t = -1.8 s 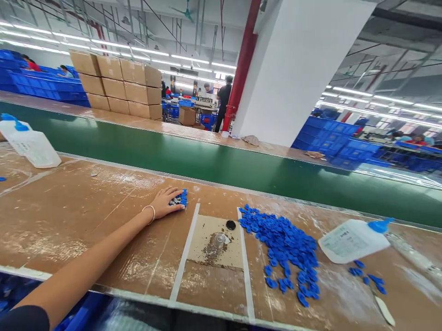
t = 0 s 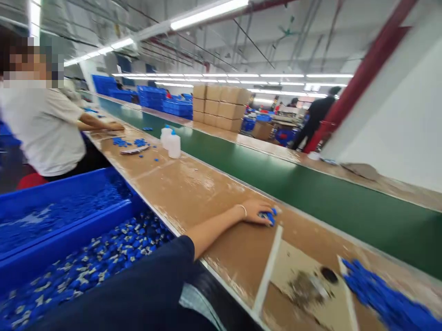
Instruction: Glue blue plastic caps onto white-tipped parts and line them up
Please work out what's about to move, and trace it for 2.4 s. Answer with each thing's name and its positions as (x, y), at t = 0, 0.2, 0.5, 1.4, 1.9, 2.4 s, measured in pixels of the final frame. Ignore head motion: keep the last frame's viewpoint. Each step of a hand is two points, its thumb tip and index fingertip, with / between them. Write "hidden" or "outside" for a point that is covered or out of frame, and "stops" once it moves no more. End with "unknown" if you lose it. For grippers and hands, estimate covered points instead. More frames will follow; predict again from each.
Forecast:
left hand: (271, 225)/(275, 213) (273, 219)/(275, 209) (274, 214)/(277, 205) (274, 214)/(274, 205) stops

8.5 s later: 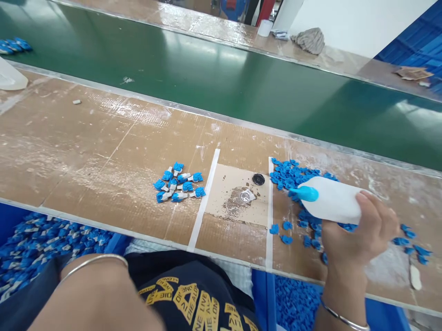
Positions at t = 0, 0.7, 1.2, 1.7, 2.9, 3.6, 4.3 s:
white glue bottle with blue nozzle: (333, 200) outside outside (417, 233) stops
blue part with white tip: hidden hidden hidden (231, 226) (222, 225) (229, 224) (197, 226)
small blue plastic cap: (274, 229) (274, 229) (274, 229) (275, 226) (246, 200) (249, 220) (200, 223)
right hand: (329, 207)/(358, 194) (388, 229)/outside (394, 224)/outside (280, 238)/(275, 225) (245, 204)/(246, 191) (248, 229)/(258, 211) (261, 240)/(263, 230)

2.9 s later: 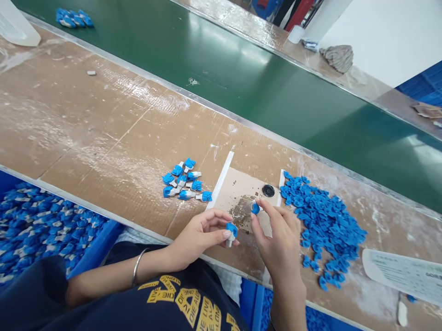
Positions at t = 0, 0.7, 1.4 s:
blue part with white tip: (231, 233) (241, 234) (206, 230)
small blue plastic cap: (255, 209) (257, 231) (206, 225)
left hand: (234, 233)/(232, 222) (246, 234)/(239, 218) (217, 240)/(214, 222)
right hand: (256, 214)/(259, 201) (258, 242)/(273, 225) (268, 255)/(273, 245)

